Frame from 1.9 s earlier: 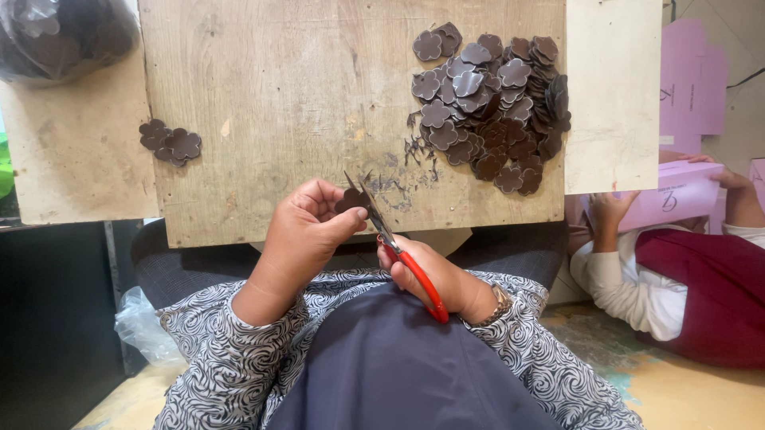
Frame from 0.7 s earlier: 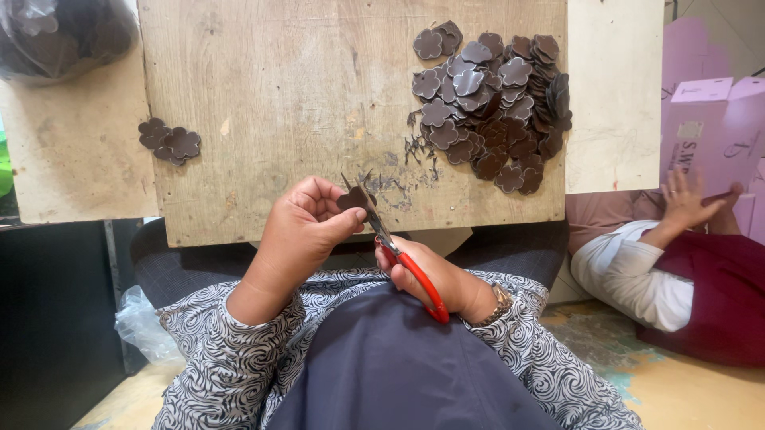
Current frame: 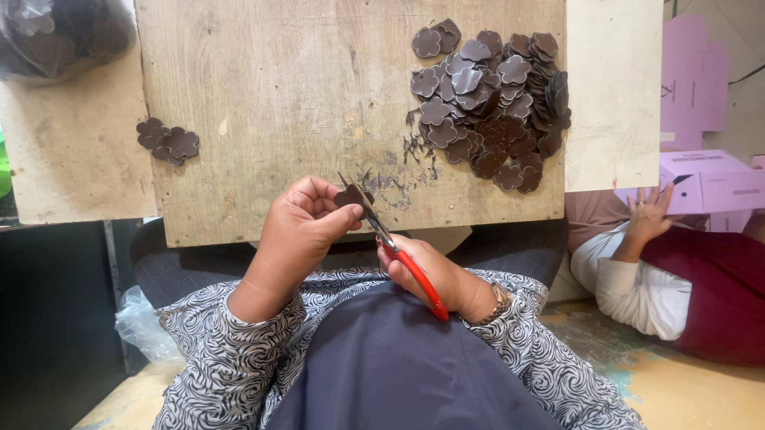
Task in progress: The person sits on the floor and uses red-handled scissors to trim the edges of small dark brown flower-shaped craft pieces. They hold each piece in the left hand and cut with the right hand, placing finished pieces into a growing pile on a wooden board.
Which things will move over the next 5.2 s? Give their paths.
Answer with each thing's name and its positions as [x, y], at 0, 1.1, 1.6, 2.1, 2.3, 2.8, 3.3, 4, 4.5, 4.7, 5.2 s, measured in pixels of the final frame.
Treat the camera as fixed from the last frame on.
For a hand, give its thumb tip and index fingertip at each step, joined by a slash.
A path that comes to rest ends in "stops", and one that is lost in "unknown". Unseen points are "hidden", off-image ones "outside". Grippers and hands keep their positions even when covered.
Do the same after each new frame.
dark brown flower-shaped piece: [351, 199] [356, 207] [357, 208] [355, 202] [357, 204] [357, 204] [357, 205] [365, 211] stops
left hand: [354, 208]/[344, 199] [360, 214]/[350, 208] [360, 212]/[357, 205] [354, 209]/[351, 198] [361, 213]/[349, 195] [360, 210]/[342, 195] [361, 212]/[344, 196] [366, 214]/[363, 209] stops
right hand: [389, 269]/[390, 268] [397, 274]/[382, 270] [397, 273]/[382, 269] [394, 269]/[384, 267] [398, 273]/[383, 269] [396, 274]/[388, 267] [400, 276]/[385, 269] [407, 273]/[377, 267] [404, 267]/[388, 268] [404, 272]/[381, 266] [398, 268]/[384, 266]

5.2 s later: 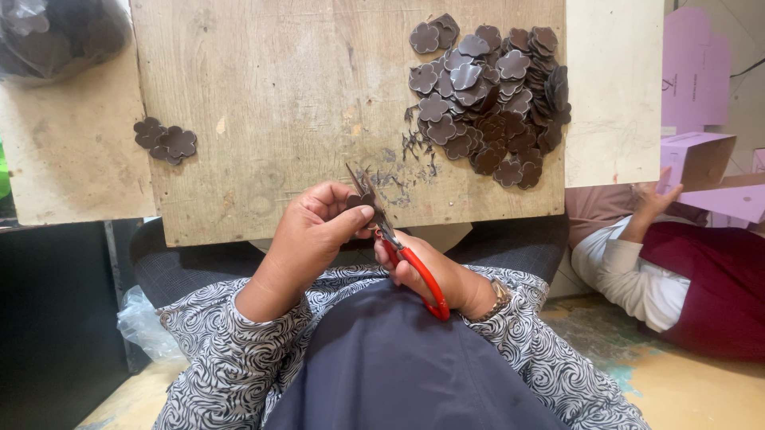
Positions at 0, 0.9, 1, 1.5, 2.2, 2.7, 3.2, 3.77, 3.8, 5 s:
red-handled scissors: [391, 240] [394, 234] [393, 235] [393, 234] [393, 234] [393, 234] [393, 234] [390, 237] [390, 236] [467, 184]
dark brown flower-shaped piece: [362, 207] [372, 203] [371, 203] [370, 203] [363, 202] [362, 202] [363, 202] [353, 207] [351, 207] [190, 147]
left hand: [365, 209]/[360, 203] [370, 209]/[365, 207] [369, 208]/[366, 208] [368, 208]/[363, 207] [355, 203]/[358, 199] [355, 200]/[364, 199] [355, 200]/[361, 198] [347, 200]/[354, 201] [347, 200]/[354, 200] [353, 200]/[296, 148]
right hand: [398, 266]/[384, 263] [396, 258]/[382, 255] [395, 257]/[382, 254] [392, 255]/[386, 256] [393, 251]/[386, 259] [393, 253]/[385, 259] [388, 252]/[384, 255] [381, 250]/[389, 261] [380, 251]/[389, 260] [454, 194]/[447, 206]

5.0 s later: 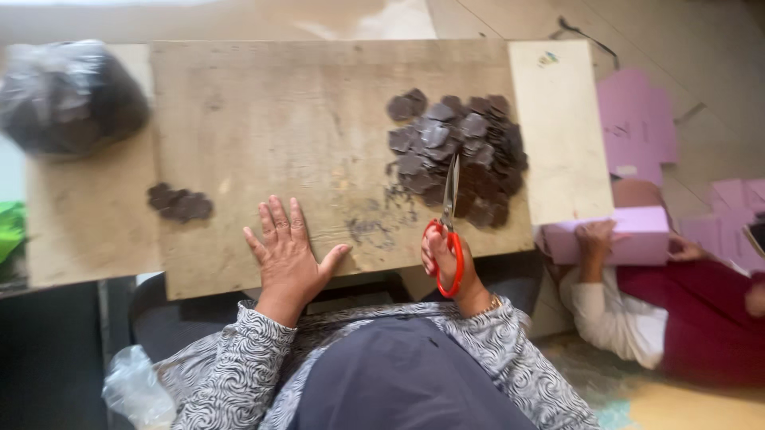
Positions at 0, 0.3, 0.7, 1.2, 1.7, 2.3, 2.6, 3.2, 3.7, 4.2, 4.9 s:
red-handled scissors: [447, 227] [466, 222] [464, 222] [455, 211] [474, 213] [415, 267] [386, 277] [386, 272] [386, 266] [389, 257] [390, 255]
dark brown flower-shaped piece: [410, 165] [410, 165] [406, 163] [392, 183] [385, 262] [346, 238] [346, 232] [346, 235] [343, 232] [340, 219] [346, 216]
left hand: [344, 248]/[290, 203] [407, 230]/[372, 180] [410, 176]/[391, 155] [372, 192]/[370, 173] [350, 269]/[338, 228] [349, 234]/[342, 222] [350, 234]/[350, 221] [349, 226]/[351, 222] [349, 226]/[347, 218] [349, 221]/[335, 198] [356, 214]/[325, 197]
right hand: [436, 237]/[431, 248] [462, 227]/[447, 241] [458, 224]/[445, 239] [448, 217]/[429, 228] [404, 243]/[428, 236] [377, 299]/[386, 275] [367, 321]/[362, 284] [373, 310]/[363, 280] [375, 303]/[366, 276] [384, 305]/[370, 272] [387, 299]/[382, 273]

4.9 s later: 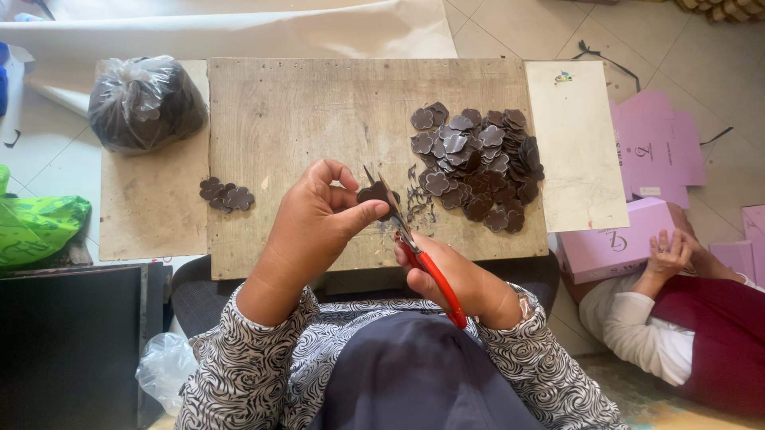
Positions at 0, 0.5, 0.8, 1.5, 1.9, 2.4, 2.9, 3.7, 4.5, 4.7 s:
dark brown flower-shaped piece: [377, 198] [377, 199] [379, 205] [392, 209] [393, 208] [391, 209] [388, 212] [377, 212] [367, 208] [363, 206]
left hand: [382, 206]/[356, 190] [381, 204]/[356, 189] [386, 211]/[375, 201] [392, 209]/[390, 211] [392, 210]/[388, 211] [390, 209]/[382, 212] [385, 209]/[382, 212] [374, 209]/[371, 209] [367, 205]/[366, 205] [366, 202]/[367, 203]
right hand: [407, 281]/[402, 264] [413, 277]/[405, 266] [417, 282]/[394, 266] [419, 277]/[387, 255] [412, 274]/[389, 255] [409, 265]/[394, 267] [413, 263]/[396, 269] [407, 264]/[395, 273] [402, 264]/[398, 278] [402, 265]/[399, 279]

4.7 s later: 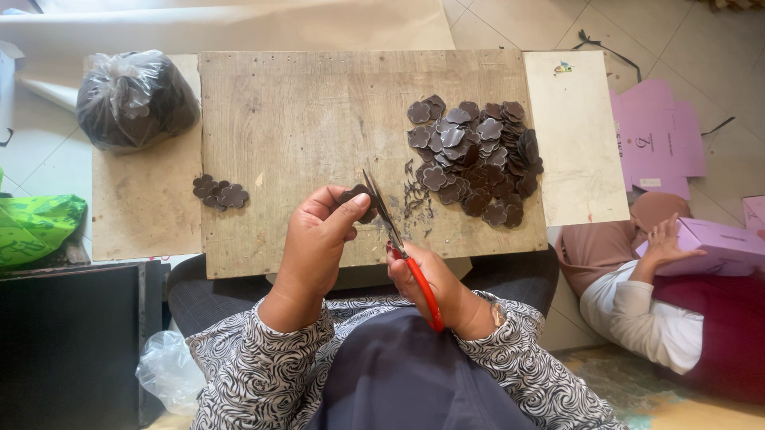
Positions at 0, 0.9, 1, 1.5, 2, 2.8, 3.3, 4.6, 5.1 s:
left hand: [361, 199]/[362, 200] [376, 203]/[371, 199] [376, 202]/[371, 199] [374, 203]/[369, 198] [377, 207]/[369, 196] [378, 207]/[369, 196] [372, 205]/[363, 191] [371, 210]/[360, 194] [369, 217]/[357, 195]
right hand: [398, 263]/[396, 277] [400, 260]/[390, 271] [401, 258]/[390, 271] [399, 258]/[391, 274] [398, 262]/[387, 270] [402, 260]/[391, 271] [397, 260]/[390, 271] [401, 270]/[384, 273] [395, 279]/[386, 270]

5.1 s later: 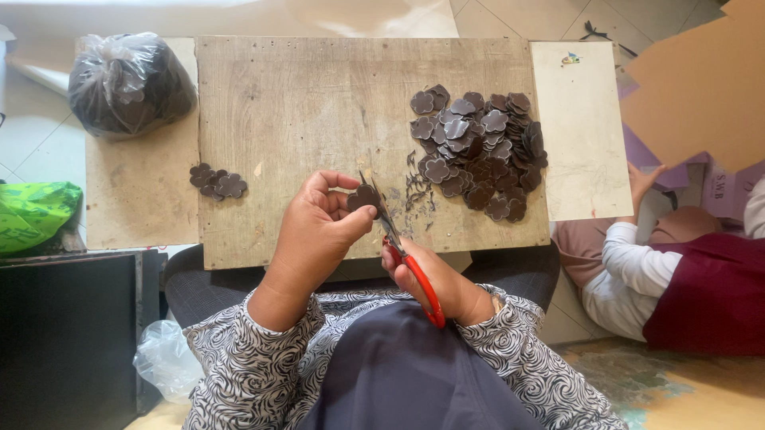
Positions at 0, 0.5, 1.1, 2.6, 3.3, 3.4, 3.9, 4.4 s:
dark brown flower-shaped piece: [365, 201] [363, 201] [363, 199] [360, 205] [364, 208] [364, 208] [375, 216] [377, 216]
left hand: [371, 210]/[358, 187] [369, 212]/[356, 185] [372, 209]/[356, 185] [368, 215]/[347, 193] [372, 218]/[352, 198] [372, 218]/[350, 199] [376, 217]/[374, 213] [379, 219]/[378, 216]
right hand: [396, 273]/[387, 263] [399, 272]/[384, 271] [397, 268]/[386, 273] [395, 274]/[382, 269] [397, 276]/[384, 270] [397, 274]/[386, 271] [407, 277]/[372, 261] [412, 272]/[372, 253]

